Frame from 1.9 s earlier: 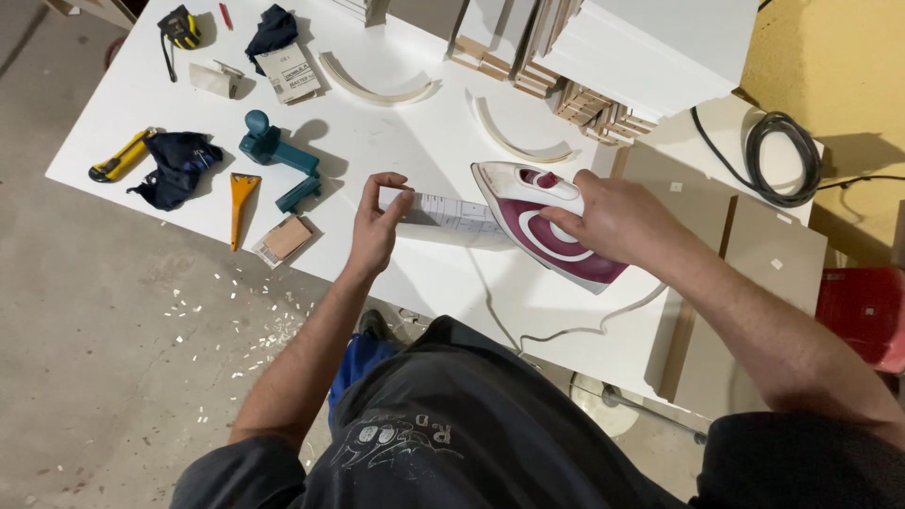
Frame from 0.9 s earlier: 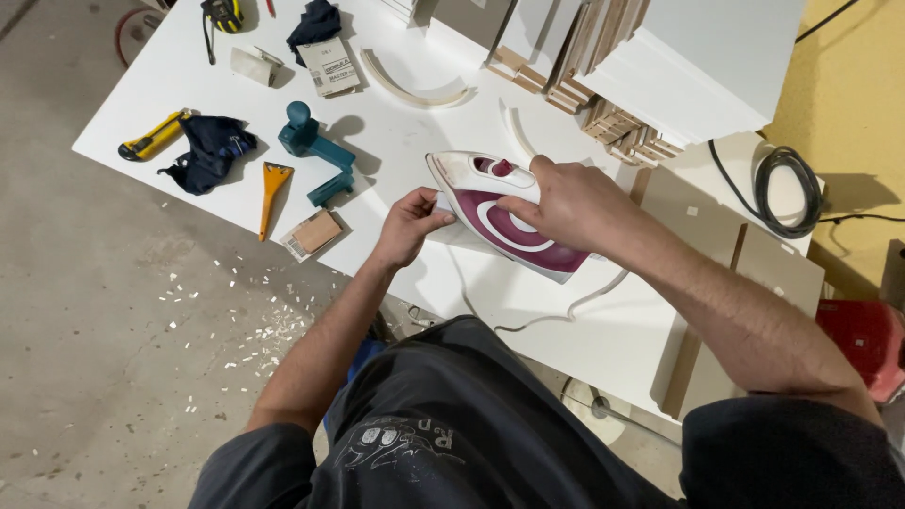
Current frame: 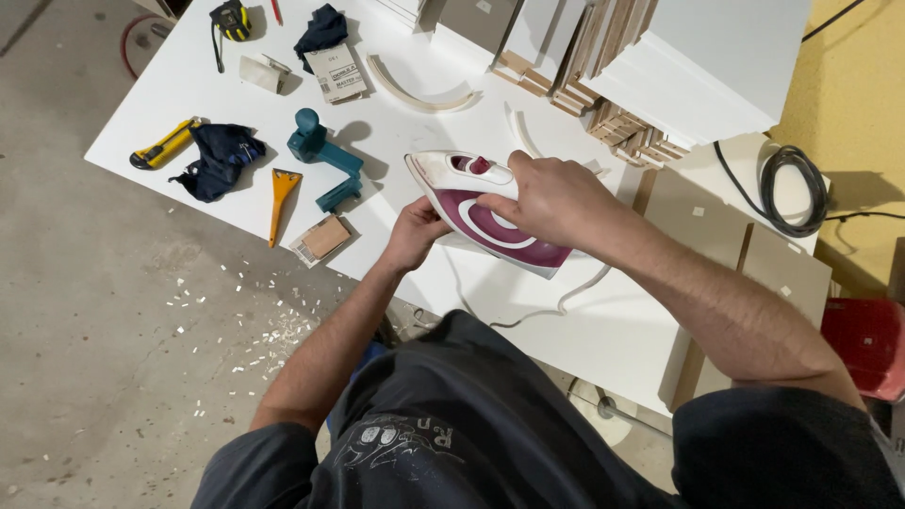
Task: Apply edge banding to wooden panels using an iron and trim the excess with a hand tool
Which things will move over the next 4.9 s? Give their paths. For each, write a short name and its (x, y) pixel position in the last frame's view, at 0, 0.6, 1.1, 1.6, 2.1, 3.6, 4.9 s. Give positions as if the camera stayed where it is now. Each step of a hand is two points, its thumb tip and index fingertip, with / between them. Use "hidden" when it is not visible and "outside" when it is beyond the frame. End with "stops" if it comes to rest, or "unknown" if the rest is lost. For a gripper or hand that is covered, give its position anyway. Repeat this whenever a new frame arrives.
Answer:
white and purple iron: (486, 211) (530, 221) (610, 242) (667, 256) (655, 255) (526, 220) (478, 207)
printed paper strip: (455, 208) (456, 208) (491, 214) (514, 220) (507, 218) (452, 207) hidden
grey-brown panel with white edge: (473, 240) (474, 238) (495, 240) (512, 244) (506, 242) (465, 238) hidden
right hand: (484, 200)/(522, 186) (534, 211)/(571, 200) (616, 235)/(649, 226) (676, 248)/(705, 238) (660, 247)/(689, 240) (527, 206)/(560, 197) (475, 196)/(512, 185)

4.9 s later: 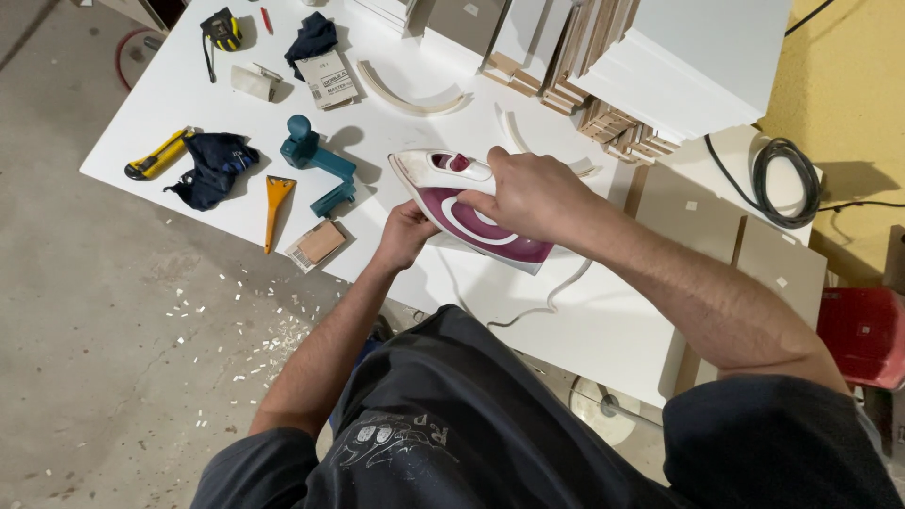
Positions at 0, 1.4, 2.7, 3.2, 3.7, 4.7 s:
white and purple iron: (470, 206) (637, 243) (473, 210) (629, 242) (664, 277) (623, 278)
left hand: (459, 219)/(455, 200) (454, 220)/(447, 199) (457, 218)/(451, 198) (448, 223)/(443, 201) (448, 217)/(440, 197) (434, 221)/(428, 199)
right hand: (466, 195)/(503, 183) (636, 236)/(665, 225) (466, 199)/(502, 183) (617, 245)/(650, 232) (643, 295)/(660, 287) (594, 292)/(608, 284)

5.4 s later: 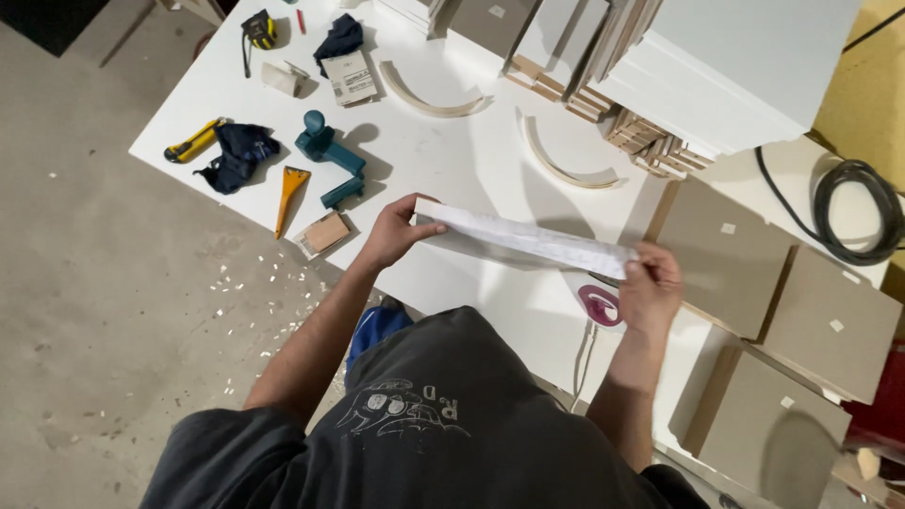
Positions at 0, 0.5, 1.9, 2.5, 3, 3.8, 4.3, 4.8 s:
printed paper strip: (525, 238) (593, 131) (558, 155) stops
grey-brown panel with white edge: (509, 252) (503, 239) (470, 237) (470, 237) (470, 237) (461, 232) (466, 253) (456, 232)
small wooden block: (325, 230) (325, 230) (484, 285) (489, 308) (592, 303) (489, 234) (399, 196) (470, 237)
folded sandpaper piece: (307, 246) (307, 246) (494, 285) (510, 293) (492, 295) stops
left hand: (446, 232)/(440, 206) (439, 237)/(437, 219) (480, 311)/(480, 268) (485, 309)/(486, 296) (403, 237)/(377, 196) (437, 230)/(423, 204) stops
right hand: (617, 258)/(633, 245) (603, 236)/(591, 222) (477, 299)/(484, 272) (520, 308)/(535, 297) (580, 322)/(588, 275) (477, 254)/(488, 220) (378, 211)/(393, 175) (463, 253)/(478, 221)

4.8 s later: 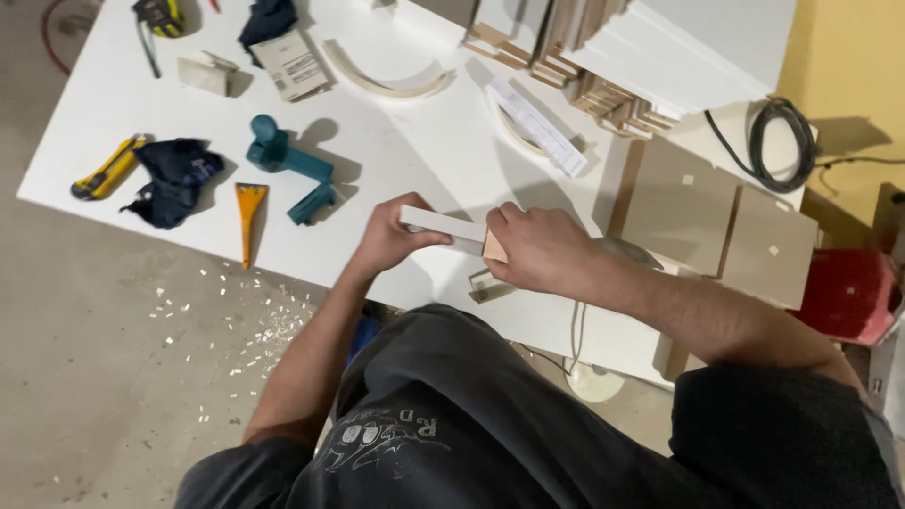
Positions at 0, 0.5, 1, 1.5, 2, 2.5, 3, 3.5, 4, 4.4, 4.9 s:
grey-brown panel with white edge: (467, 235) (491, 233) (489, 240) (408, 218) (461, 232) (490, 238) (488, 242) (490, 242) (490, 242) (514, 251) (522, 254)
small wooden block: (495, 245) (599, 272) (535, 254) (423, 220) (493, 235) (430, 257) (387, 272) (374, 259) (379, 258) stops
large teal end trimmer with knob: (286, 150) (286, 150) (286, 150) (286, 150) (286, 150) (286, 150) (286, 150) (277, 149) (340, 267) (393, 257) (400, 225)
left hand: (452, 241)/(434, 217) (447, 233)/(429, 212) (447, 239)/(427, 214) (445, 245)/(432, 213) (448, 243)/(429, 218) (439, 233)/(425, 212) (424, 239)/(411, 196) (266, 157)/(244, 150) (338, 286)/(306, 272) (345, 215)/(387, 201) (371, 205)/(403, 197)
right hand: (496, 266)/(502, 227) (611, 290)/(621, 262) (552, 272)/(556, 239) (411, 238)/(418, 203) (489, 254)/(500, 222) (596, 306)/(604, 300) (395, 294)/(392, 263) (373, 279)/(384, 282) (348, 304)/(362, 234) (399, 280)/(411, 249) (406, 250)/(416, 230)

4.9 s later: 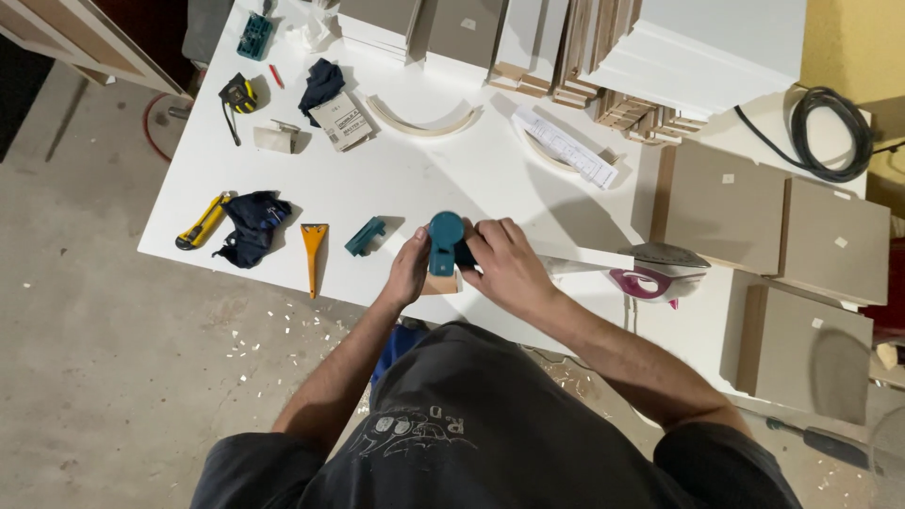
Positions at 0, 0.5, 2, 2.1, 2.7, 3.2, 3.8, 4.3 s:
grey-brown panel with white edge: (566, 259) (578, 256) (534, 260) (532, 259) (548, 260) (558, 265) (494, 251) (494, 251)
large teal end trimmer with knob: (450, 245) (454, 226) (369, 375) (361, 358) (620, 215) (635, 249) (630, 256) (650, 259)
left hand: (423, 230)/(451, 221) (411, 206)/(441, 218) (346, 366)/(340, 332) (340, 338)/(337, 301) (647, 229)/(632, 202) (652, 261)/(633, 232) (591, 264)/(592, 241) (591, 264)/(591, 240)
right hand: (458, 262)/(466, 244) (472, 257)/(481, 223) (530, 244)/(542, 226) (542, 263)/(565, 219) (599, 270)/(620, 249) (596, 270)/(616, 257) (603, 272)/(656, 237) (634, 280)/(656, 263)

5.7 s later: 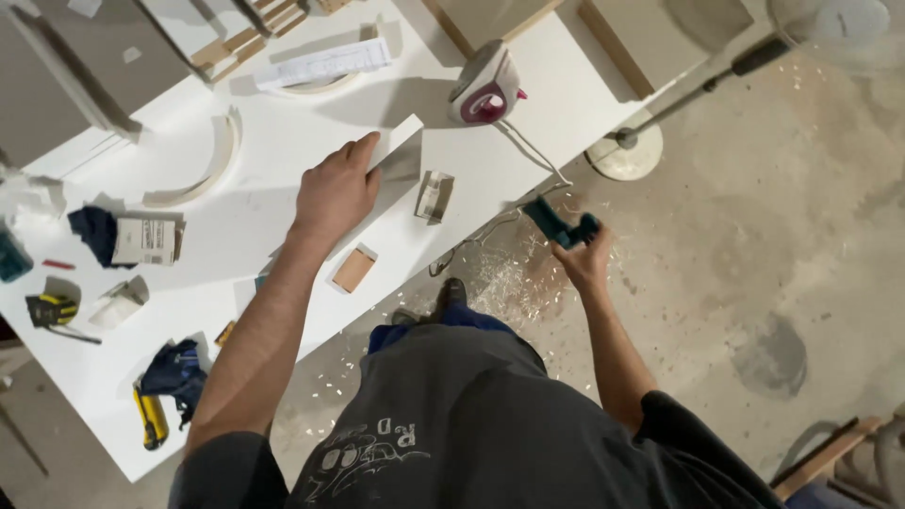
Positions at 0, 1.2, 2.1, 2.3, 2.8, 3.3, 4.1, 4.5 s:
grey-brown panel with white edge: (375, 177) (343, 190) (393, 275) (398, 258) (385, 235) (360, 237) (375, 229) (380, 227)
small wooden block: (352, 269) (315, 285) (288, 291) (288, 291) (288, 291) hidden hidden hidden
large teal end trimmer with knob: (560, 225) (497, 159) (497, 159) (497, 159) (497, 159) (497, 159) hidden hidden
small teal edge trimmer: (263, 281) (263, 281) (263, 281) (263, 281) (254, 291) (274, 304) (374, 337) (381, 328)
left hand: (375, 177)/(374, 138) (299, 245)/(299, 207) (390, 344)/(412, 327) (395, 347)/(415, 328) (269, 293)/(250, 277) (292, 306)/(284, 280) (408, 263)/(417, 226) (410, 262)/(420, 227)
right hand: (552, 244)/(591, 220) (330, 293)/(321, 279) (461, 297)/(462, 295) (449, 289)/(469, 299) (435, 257)/(448, 264) (323, 343)/(348, 310) (382, 332)/(396, 320) (387, 321)/(405, 310)

